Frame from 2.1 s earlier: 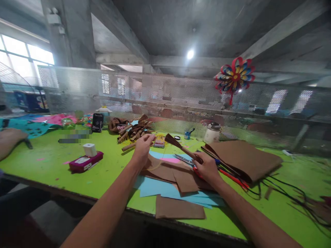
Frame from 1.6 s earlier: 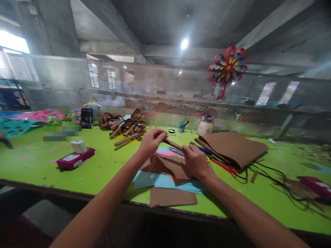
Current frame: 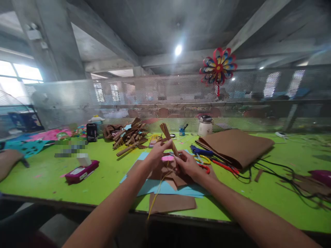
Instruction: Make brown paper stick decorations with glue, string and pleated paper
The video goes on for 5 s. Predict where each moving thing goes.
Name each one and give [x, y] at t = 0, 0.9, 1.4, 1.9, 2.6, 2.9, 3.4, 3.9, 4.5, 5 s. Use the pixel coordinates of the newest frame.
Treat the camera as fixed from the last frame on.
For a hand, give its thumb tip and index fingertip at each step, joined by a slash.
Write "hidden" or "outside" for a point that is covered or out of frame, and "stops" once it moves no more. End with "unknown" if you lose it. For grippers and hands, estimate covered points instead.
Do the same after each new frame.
rolled brown paper stick: [171, 143] [167, 146] [166, 147] [162, 148] [162, 148] [163, 147] [165, 141] [165, 143] [171, 143] [173, 152]
yellow string: [158, 189] [159, 191] [161, 192] [181, 195] [191, 192] [191, 195] [191, 195] [189, 195] [192, 193] [194, 196]
left hand: [172, 141]/[173, 143] [173, 150]/[177, 152] [171, 147]/[176, 147] [164, 145]/[165, 146] [165, 146]/[165, 148] [168, 148]/[168, 148] [171, 148]/[174, 144] [170, 146]/[176, 144] [166, 146]/[168, 147] [161, 164]/[158, 165]
right hand: [176, 158]/[175, 155] [172, 161]/[172, 161] [174, 166]/[173, 161] [176, 162]/[173, 158] [187, 156]/[187, 154] [172, 159]/[171, 152] [171, 158]/[171, 156] [171, 163]/[172, 161] [181, 155]/[182, 159] [186, 164]/[190, 167]

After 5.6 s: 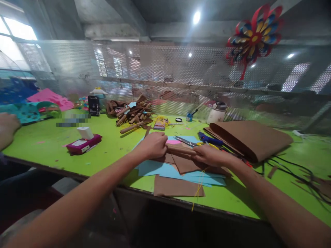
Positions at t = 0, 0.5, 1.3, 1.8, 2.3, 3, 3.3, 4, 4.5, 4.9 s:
rolled brown paper stick: [177, 150] [181, 149] [177, 151] [174, 154] [173, 152] [170, 154] [171, 154] [171, 155] [173, 155] [175, 156]
yellow string: [200, 185] [199, 187] [206, 150] hidden hidden hidden hidden hidden hidden hidden
small brown paper piece: [186, 164] [186, 164] [186, 164] [181, 161] [177, 158] [172, 158] [174, 158] [175, 158] [179, 156] [182, 156]
left hand: [165, 146]/[166, 145] [176, 151]/[179, 148] [173, 152]/[174, 152] [172, 153]/[173, 153] [171, 153]/[169, 155] [171, 154]/[178, 152] [171, 155]/[173, 157] [169, 157]/[173, 155] [173, 155]/[173, 156] [172, 156]/[174, 154]
right hand: [194, 156]/[197, 159] [195, 157]/[196, 159] [210, 145]/[213, 145] [191, 166]/[188, 170] [182, 166]/[181, 169] [181, 158]/[177, 159] [180, 155]/[177, 156] [181, 151]/[180, 153] [189, 149]/[186, 148] [202, 160]/[191, 152]

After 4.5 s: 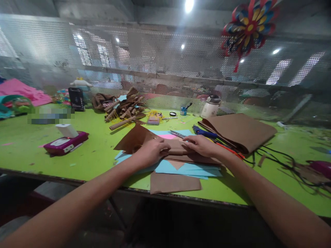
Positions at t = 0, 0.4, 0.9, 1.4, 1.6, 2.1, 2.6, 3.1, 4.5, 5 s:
left hand: [169, 151]/[169, 152] [168, 152]/[169, 150] [167, 152]/[170, 152] [167, 153]/[168, 153] [166, 153]/[168, 153] [169, 153]/[171, 156] [171, 155]/[174, 155] [175, 156]/[174, 157] [173, 156]/[171, 158] [172, 155]/[174, 152]
right hand: [185, 144]/[182, 143] [198, 155]/[187, 147] [194, 152]/[190, 146] [179, 143]/[177, 140] [180, 141]/[178, 140] [182, 142]/[179, 142] [182, 140]/[179, 138] [180, 159]/[180, 160] [180, 158]/[184, 159] [182, 156]/[181, 158]

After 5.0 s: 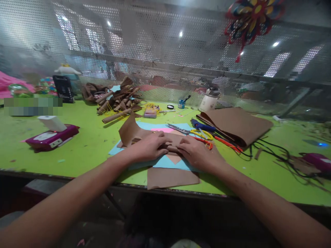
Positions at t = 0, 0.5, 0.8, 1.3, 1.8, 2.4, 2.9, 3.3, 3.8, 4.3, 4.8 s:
rolled brown paper stick: [169, 147] [169, 146] [169, 145] [171, 141] [171, 141] [173, 141] [171, 143] [170, 141] [172, 143] [177, 128] [177, 114]
small brown paper piece: [173, 147] [172, 146] [173, 145] [175, 142] [175, 142] [177, 142] [177, 144] [178, 142] [177, 144] [184, 131] [189, 129]
left hand: [169, 150]/[172, 146] [163, 147]/[167, 142] [169, 144]/[166, 145] [170, 144]/[169, 139] [169, 143]/[167, 144] [170, 144]/[172, 141] [170, 145]/[170, 145] [169, 145]/[169, 141] [169, 146]/[165, 147] [178, 127]/[180, 124] [185, 121]/[190, 116]
right hand: [180, 151]/[179, 153] [181, 148]/[181, 152] [181, 143]/[180, 145] [181, 145]/[180, 147] [181, 146]/[181, 149] [183, 147]/[176, 142] [185, 148]/[183, 147] [182, 148]/[184, 150] [183, 150]/[182, 148] [187, 138]/[185, 142] [194, 131]/[188, 139]

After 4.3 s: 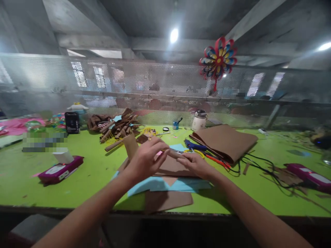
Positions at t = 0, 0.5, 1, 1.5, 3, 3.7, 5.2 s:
rolled brown paper stick: [170, 152] [169, 142] [167, 144] [175, 150] stops
yellow string: hidden [195, 174] [179, 167] [178, 174] [175, 177] [176, 176] [181, 179]
small brown paper piece: [175, 155] [178, 153] [173, 156] [175, 163] stops
left hand: [169, 153]/[171, 150] [174, 147]/[178, 142] [171, 145]/[174, 147] [179, 153]/[182, 155] [182, 157]/[181, 158] [183, 159]/[182, 156] [180, 154]/[184, 150]
right hand: [179, 160]/[179, 163] [183, 154]/[179, 161] [179, 157]/[177, 168] [187, 155]/[179, 149] [184, 158]/[177, 154] [185, 156]/[179, 153] [181, 156]/[180, 158]

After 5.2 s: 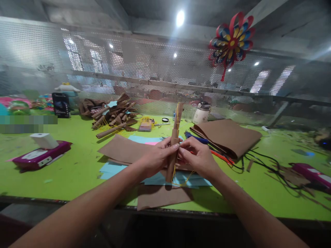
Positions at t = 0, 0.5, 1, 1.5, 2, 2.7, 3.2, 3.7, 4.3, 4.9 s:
rolled brown paper stick: [174, 143] [175, 143] [175, 143] [175, 145] [177, 142] [185, 144] [185, 151] [178, 149] [178, 142] [175, 143]
yellow string: [180, 175] [175, 174] [173, 176] [172, 179] [173, 178] [180, 175] [182, 180] [177, 182] [180, 177] [181, 175]
small brown paper piece: [172, 158] [171, 157] [169, 159] [169, 160] [169, 158] [177, 154] [177, 165] [175, 163] [174, 157] [172, 158]
left hand: [181, 146]/[185, 142] [183, 146]/[179, 148] [181, 144]/[178, 150] [181, 144]/[179, 150] [182, 145]/[181, 148] [185, 158]/[181, 134] [183, 153]/[190, 154] [180, 151]/[185, 150] [179, 149]/[182, 149] [177, 146]/[179, 147]
right hand: [181, 149]/[180, 151] [182, 151]/[182, 155] [180, 152]/[182, 157] [181, 153]/[182, 158] [185, 150]/[183, 153] [182, 148]/[178, 145] [186, 146]/[183, 147] [189, 137]/[183, 141] [185, 148]/[182, 142] [186, 144]/[183, 141]

